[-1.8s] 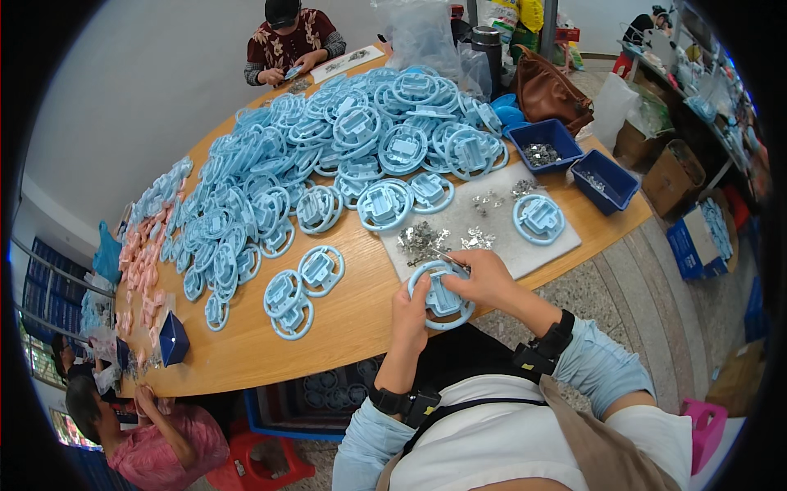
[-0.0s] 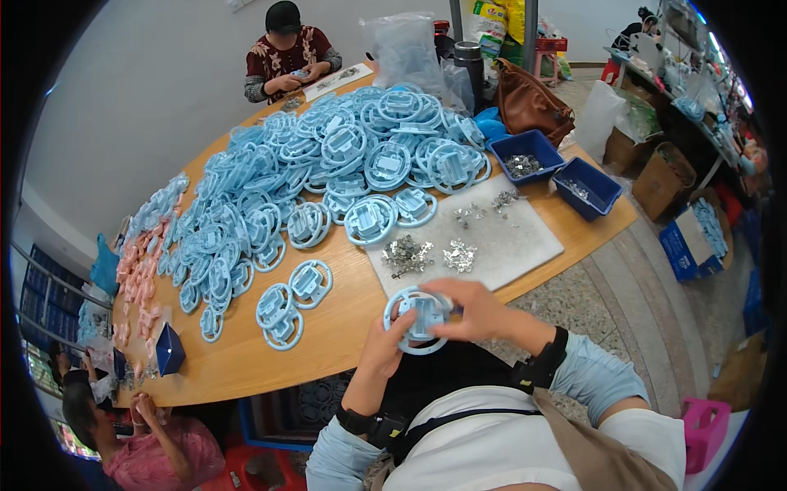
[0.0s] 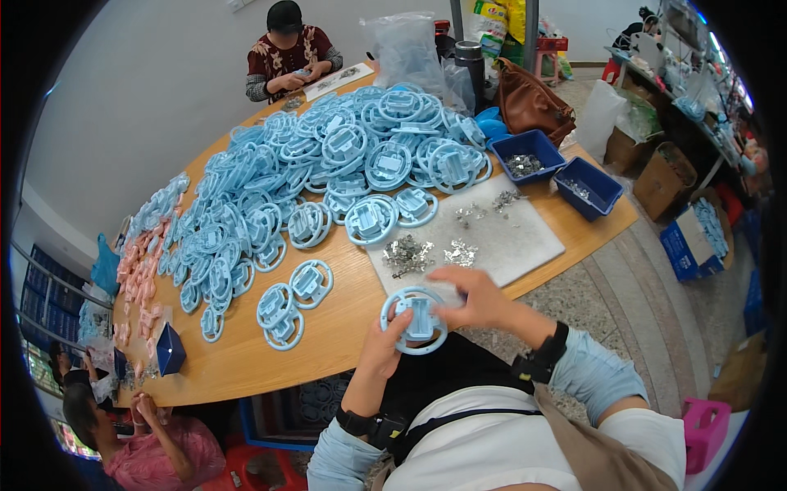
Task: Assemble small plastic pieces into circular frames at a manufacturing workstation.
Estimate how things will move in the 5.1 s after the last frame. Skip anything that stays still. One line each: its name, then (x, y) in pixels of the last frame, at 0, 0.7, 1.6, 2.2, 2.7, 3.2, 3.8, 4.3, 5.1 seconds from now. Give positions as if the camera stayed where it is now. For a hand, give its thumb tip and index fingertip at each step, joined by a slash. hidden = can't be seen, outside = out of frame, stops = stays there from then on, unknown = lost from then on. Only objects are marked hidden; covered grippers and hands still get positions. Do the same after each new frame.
light blue plastic wheel frame: (416, 320) (388, 314) (406, 311) (409, 314) (411, 318) (415, 321) (416, 324) (416, 320) (412, 314)
small thin screwdriver: (440, 290) (432, 273) (413, 284) (418, 299) (418, 304) (421, 305) (419, 313) (415, 295) (431, 296)
left hand: (411, 313)/(414, 300) (380, 309)/(380, 298) (395, 302)/(396, 293) (399, 301)/(399, 294) (400, 297)/(405, 297) (407, 301)/(410, 299) (405, 298)/(412, 299) (406, 301)/(409, 298) (404, 308)/(405, 299)
right hand: (437, 315)/(428, 283) (444, 286)/(451, 283) (413, 290)/(414, 284) (416, 302)/(412, 295) (419, 307)/(413, 298) (424, 308)/(419, 299) (425, 313)/(425, 306) (420, 305)/(415, 297) (443, 325)/(419, 304)

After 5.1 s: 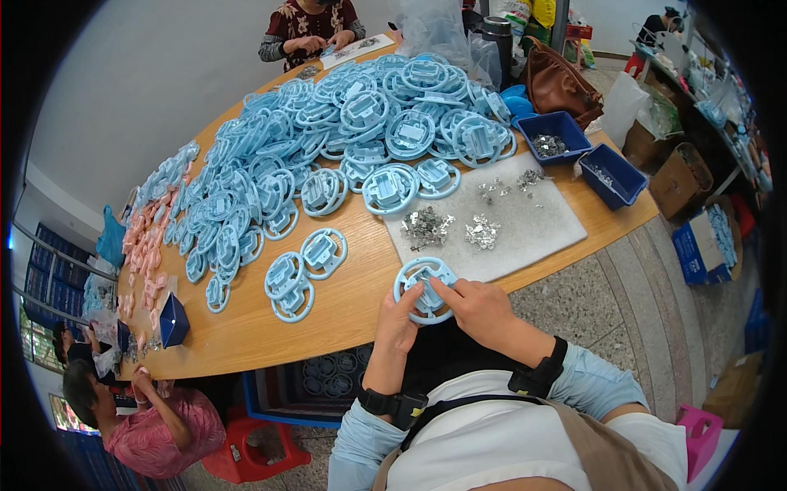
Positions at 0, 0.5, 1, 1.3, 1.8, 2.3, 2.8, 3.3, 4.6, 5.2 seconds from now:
light blue plastic wheel frame: (427, 291) (420, 286) (429, 288) (423, 272) (395, 287) (420, 276) (421, 277) (421, 279) (423, 281) (426, 287)
small thin screwdriver: (448, 273) (459, 275) (471, 232) (465, 213) (456, 212) (474, 243) (429, 248) (406, 254) hidden (456, 261)
left hand: (420, 284)/(420, 275) (413, 279)/(412, 269) (417, 277)/(426, 273) (403, 272)/(412, 262) (393, 298)/(380, 274) (416, 283)/(414, 271) (412, 273)/(415, 264) (416, 276)/(415, 263) (415, 280)/(412, 263) (416, 292)/(417, 268)
right hand: (459, 304)/(436, 281) (455, 286)/(449, 262) (463, 238)/(459, 230) (464, 217)/(469, 216) (453, 231)/(459, 229) (465, 250)/(465, 247) (429, 257)/(424, 252) (430, 263)/(422, 255) (450, 295)/(433, 268) (454, 267)/(452, 248)

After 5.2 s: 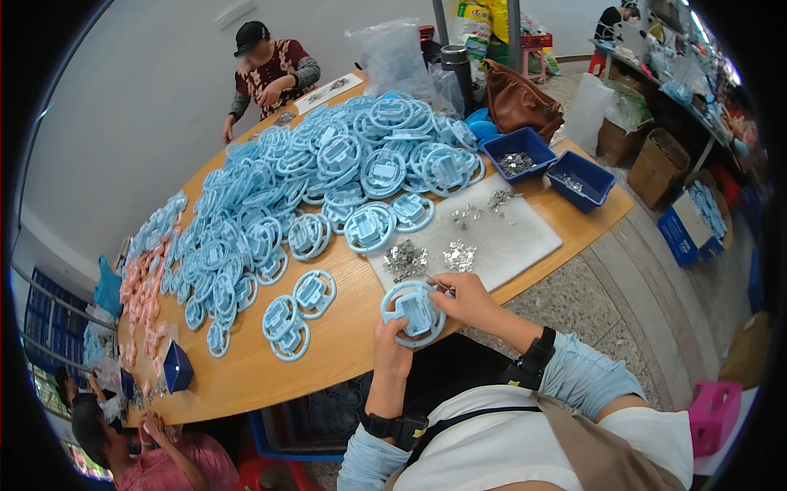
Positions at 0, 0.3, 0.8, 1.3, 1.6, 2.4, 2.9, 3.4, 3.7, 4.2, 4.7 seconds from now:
light blue plastic wheel frame: (413, 314) (421, 314) (422, 313) (423, 308) (426, 308) (428, 312) (429, 314) (429, 314) (431, 315) (429, 314) (401, 344)
small thin screwdriver: (439, 286) (446, 285) (477, 264) (513, 217) (501, 217) (441, 292) (439, 297) (434, 289) (428, 305) (447, 288) (405, 306)
left hand: (405, 320)/(403, 297) (403, 306)/(413, 298) (408, 300)/(413, 295) (409, 295)/(414, 291) (406, 293)/(417, 291) (409, 297)/(419, 296) (413, 300)/(421, 298) (412, 297)/(423, 297) (417, 298)/(426, 300) (416, 300)/(423, 297) (386, 327)/(394, 324)
right hand: (437, 292)/(433, 274) (438, 291)/(433, 281) (467, 270)/(464, 257) (510, 220)/(507, 214) (502, 224)/(501, 219) (440, 298)/(436, 293) (439, 304)/(434, 295) (441, 303)/(438, 292) (444, 310)/(441, 298) (441, 303)/(439, 283) (406, 332)/(402, 311)

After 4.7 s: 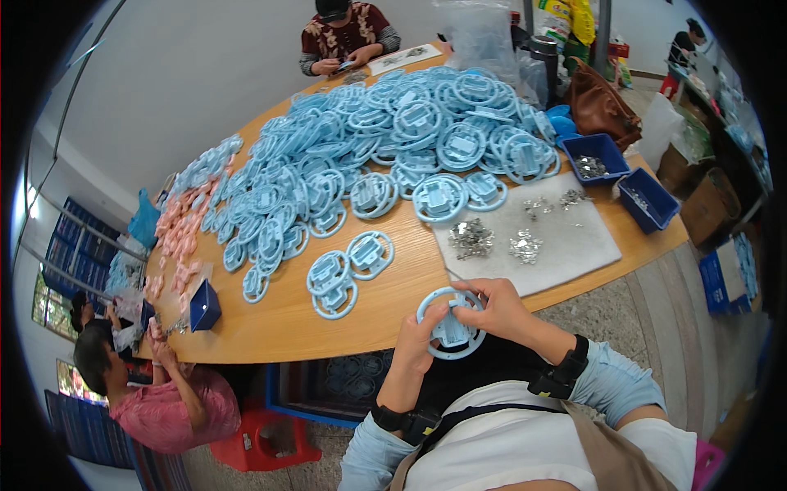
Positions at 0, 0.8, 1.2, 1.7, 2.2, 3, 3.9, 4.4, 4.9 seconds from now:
light blue plastic wheel frame: (328, 273) (328, 273) (335, 271) (339, 273) (461, 287) (465, 300) (465, 301) (466, 297) (465, 293)
small thin screwdriver: (464, 285) (500, 276) (483, 253) (509, 252) (487, 258) (482, 271) (463, 289) (477, 270) (484, 279)
left hand: (440, 303)/(447, 301) (300, 293)/(292, 288) (328, 270)/(313, 269) (335, 277)/(326, 261) (449, 280)/(449, 269) (453, 278)/(459, 274) (459, 282)/(459, 280) stops
right hand: (461, 312)/(459, 290) (495, 291)/(495, 289) (488, 262)/(491, 257) (497, 258)/(496, 259) (474, 263)/(476, 259) (475, 276)/(475, 269) (477, 297)/(471, 283) (478, 282)/(474, 271) (493, 311)/(479, 284)

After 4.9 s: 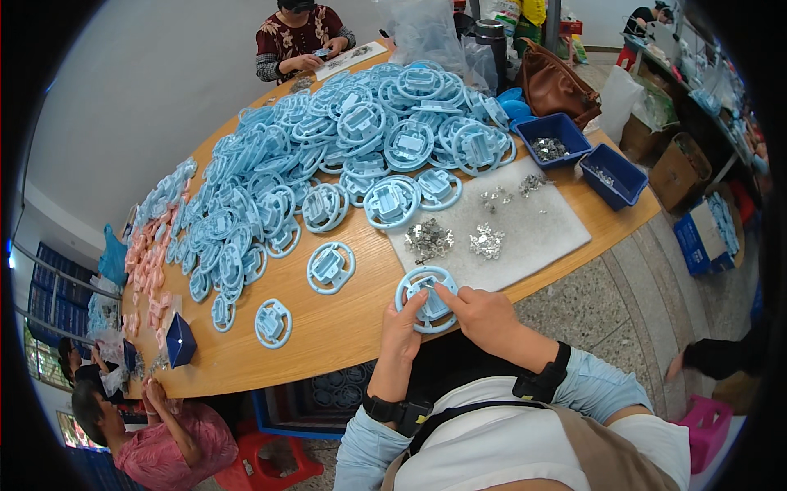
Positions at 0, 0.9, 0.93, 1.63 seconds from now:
light blue plastic wheel frame: (428, 298) (451, 332) (452, 331) (437, 300)
small thin screwdriver: (446, 282) (462, 297) (462, 294) (519, 242)
left hand: (423, 290)/(422, 282) (444, 318)/(449, 304) (445, 315)/(449, 304) (423, 290)/(427, 284)
right hand: (460, 312)/(442, 287) (463, 310)/(451, 303) (467, 298)/(456, 291) (520, 247)/(517, 241)

